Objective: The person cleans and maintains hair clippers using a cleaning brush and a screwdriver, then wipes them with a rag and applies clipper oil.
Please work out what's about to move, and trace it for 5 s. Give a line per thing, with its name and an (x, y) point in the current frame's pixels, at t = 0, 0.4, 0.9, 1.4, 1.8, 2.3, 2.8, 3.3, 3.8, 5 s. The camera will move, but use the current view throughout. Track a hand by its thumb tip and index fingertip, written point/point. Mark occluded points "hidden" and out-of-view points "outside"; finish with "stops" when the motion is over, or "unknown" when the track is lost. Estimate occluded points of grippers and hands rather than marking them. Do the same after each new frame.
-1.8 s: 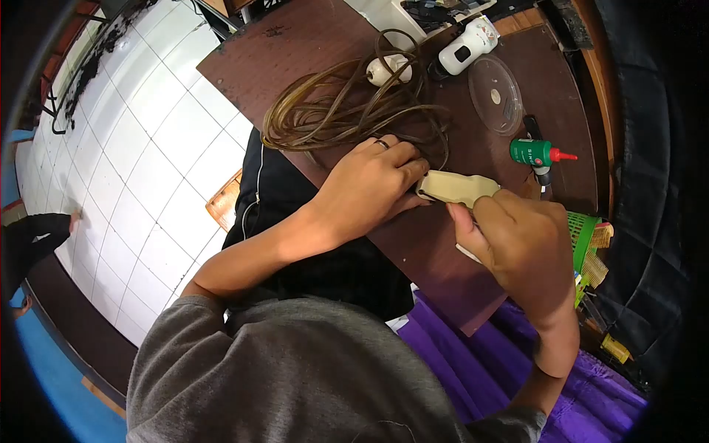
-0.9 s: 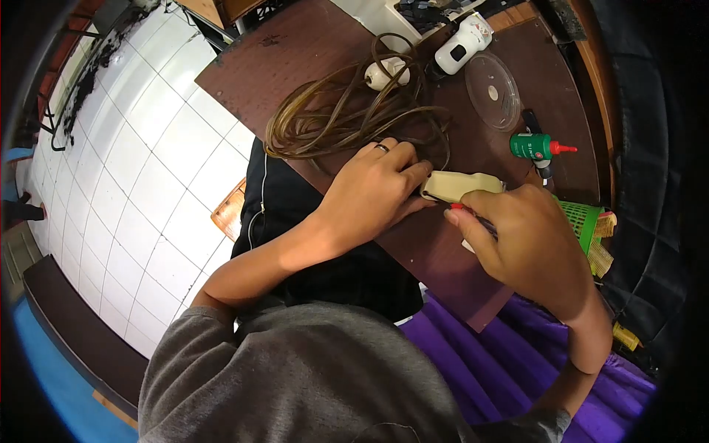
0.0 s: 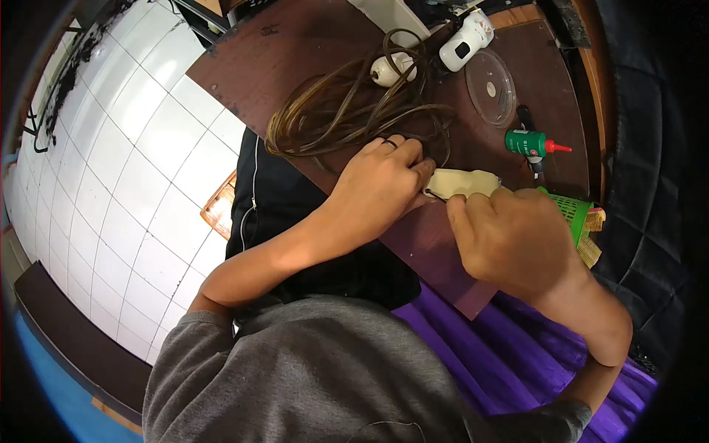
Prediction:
screwdriver with clear and red handle: (439, 198) (467, 207) (480, 212) (508, 213) (493, 219) (490, 196) (513, 210) (508, 210) (504, 217) (506, 165)
left hand: (421, 200)/(431, 165) (429, 204)/(443, 167) (434, 205)/(447, 169) (445, 207)/(452, 195) (468, 223)/(486, 204) (488, 233)/(490, 198) (487, 227)/(489, 188) (487, 219)/(493, 198) (473, 207)/(483, 196) (433, 202)/(442, 190)
right hand: (473, 227)/(481, 223) (481, 211)/(485, 184) (489, 214)/(493, 185) (518, 194)/(541, 183) (500, 225)/(514, 223) (501, 190)/(518, 173) (512, 211)/(521, 193) (488, 212)/(504, 192) (496, 222)/(513, 198) (530, 165)/(527, 159)

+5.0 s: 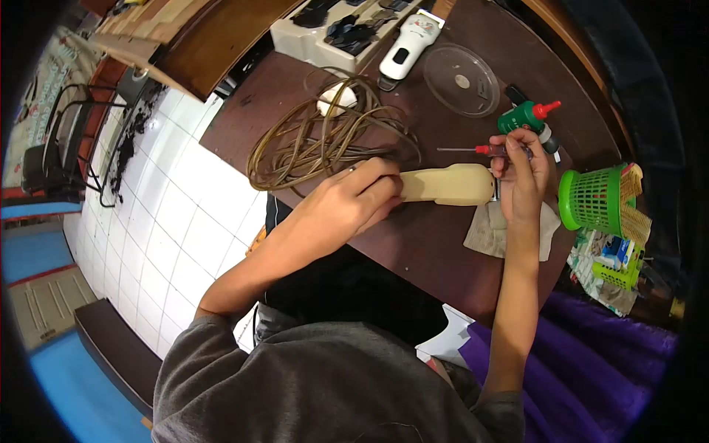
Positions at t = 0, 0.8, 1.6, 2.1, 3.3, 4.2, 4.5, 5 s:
screwdriver with clear and red handle: (487, 150) (502, 159) (503, 161) (513, 141) (530, 156) (527, 155) (511, 152) (434, 160)
small dark screw: hidden hidden (402, 183) (486, 112) (473, 127) (479, 84) hidden hidden
left hand: (391, 205)/(395, 190) (403, 203)/(401, 181) (406, 196)/(396, 182) (485, 119)/(473, 98) (456, 138)/(465, 135) (464, 85)/(485, 78) (415, 135)/(425, 102) (397, 208)/(390, 168)
right hand: (513, 139)/(510, 134) (529, 149)/(525, 144) (528, 151)/(524, 146) (534, 150)/(529, 142) (555, 155)/(551, 152) (551, 152)/(548, 147) (540, 153)/(540, 141) (438, 153)/(454, 138)

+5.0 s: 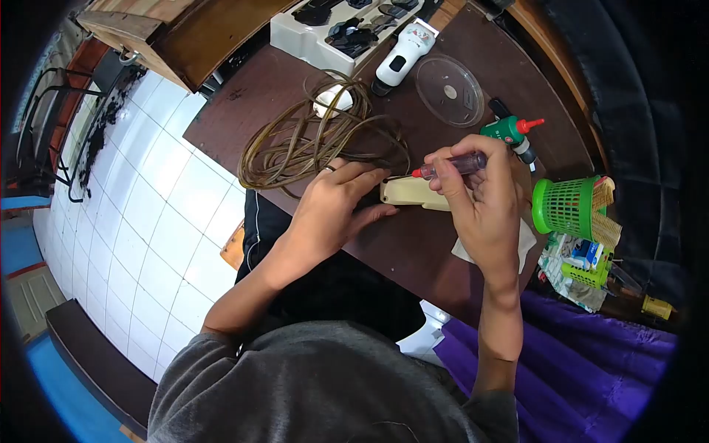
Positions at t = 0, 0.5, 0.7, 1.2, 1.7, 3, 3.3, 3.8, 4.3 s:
screwdriver with clear and red handle: (434, 169) (416, 171) (409, 171) (389, 173) (403, 181) (440, 160) (436, 143) (439, 162) (439, 160)
left hand: (389, 212)/(384, 173) (387, 207)/(384, 170) (388, 209)/(382, 178) (385, 213)/(383, 179) (394, 192)/(397, 182) (391, 183)/(393, 171) (387, 180)/(380, 170) (384, 199)/(384, 178) (389, 210)/(380, 183)
right hand: (439, 163)/(455, 150) (397, 147)/(438, 158) (383, 161)/(422, 161) (409, 188)/(420, 173) (406, 185)/(433, 158) (437, 146)/(452, 126) (427, 157)/(444, 122) (427, 170)/(441, 138) (419, 169)/(438, 128)

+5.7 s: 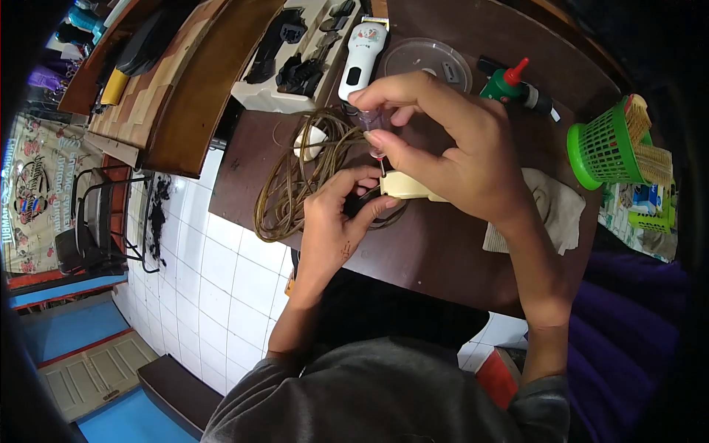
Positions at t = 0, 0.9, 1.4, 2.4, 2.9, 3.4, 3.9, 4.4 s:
screwdriver with clear and red handle: (374, 133) (389, 139) (380, 148) (408, 117) (446, 138) (458, 144) (459, 150) (463, 150)
left hand: (390, 201)/(375, 176) (392, 202)/(378, 175) (391, 203)/(374, 179) (390, 199)/(381, 172) (385, 177)/(380, 173) stops
right hand: (373, 148)/(373, 110) (388, 137)/(384, 101) (373, 155)/(361, 110) (442, 92)/(444, 68) (448, 142)/(460, 128) (450, 144)/(463, 130) stops

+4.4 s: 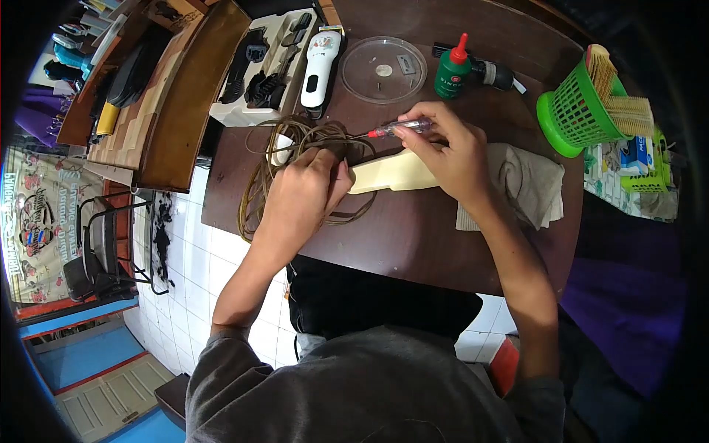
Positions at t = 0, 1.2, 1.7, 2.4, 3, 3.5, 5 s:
cream clipper housing cover: (397, 173) (397, 173) (397, 173) (417, 167) (352, 129) (320, 80) (441, 79)
screwdriver with clear and red handle: (390, 130) (390, 130) (398, 126) (493, 114) (495, 149) (473, 160) (473, 160)
black cleaning brush: (441, 50) (441, 50) (441, 50) (441, 50) (441, 50) (455, 51) (514, 145)
left hand: (345, 166)/(330, 165) (346, 173)/(338, 167) (336, 111)/(327, 110) (418, 208)/(410, 151) (347, 143)/(346, 107) (264, 62)/(317, 40) (373, 28)/(460, 57)
right hand: (398, 131)/(411, 117) (400, 133)/(410, 120) (406, 123)/(415, 111) (524, 82)/(508, 89) (514, 158)/(519, 150) (475, 62)/(469, 48) (517, 221)/(540, 130)

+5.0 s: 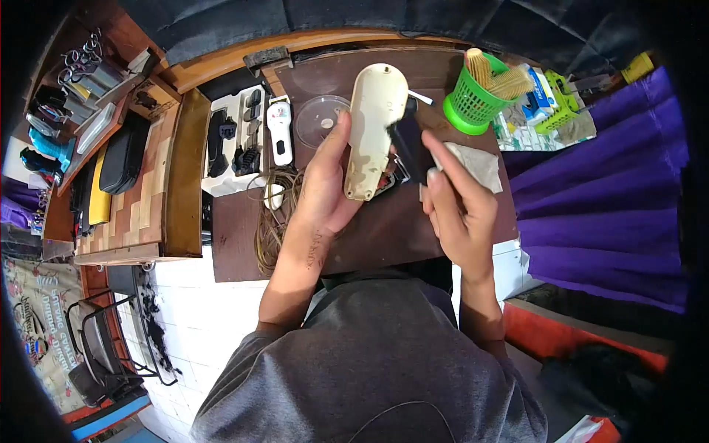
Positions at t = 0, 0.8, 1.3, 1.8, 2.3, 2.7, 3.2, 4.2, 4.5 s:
cream clipper housing cover: (373, 127) (403, 162) (373, 116) (328, 74) (364, 107) (405, 122) (445, 116) (435, 122) (432, 120)
black cleaning brush: (412, 150) (434, 267) (421, 198) (390, 145) (460, 101) (453, 148) (480, 160) (498, 140) (451, 129)
left hand: (338, 114)/(380, 114) (384, 154)/(428, 142) (351, 104)/(405, 102) (294, 61)/(338, 48) (335, 81)/(387, 83) (384, 101)/(417, 103) (442, 100)/(463, 102) (428, 99)/(446, 98) (424, 98)/(438, 93)
right hand: (428, 179)/(423, 138) (441, 295)/(453, 257) (428, 232)/(433, 185) (402, 181)/(400, 123) (449, 138)/(462, 88) (447, 170)/(461, 118) (483, 182)/(488, 133) (499, 164)/(499, 126) (458, 167)/(463, 125)

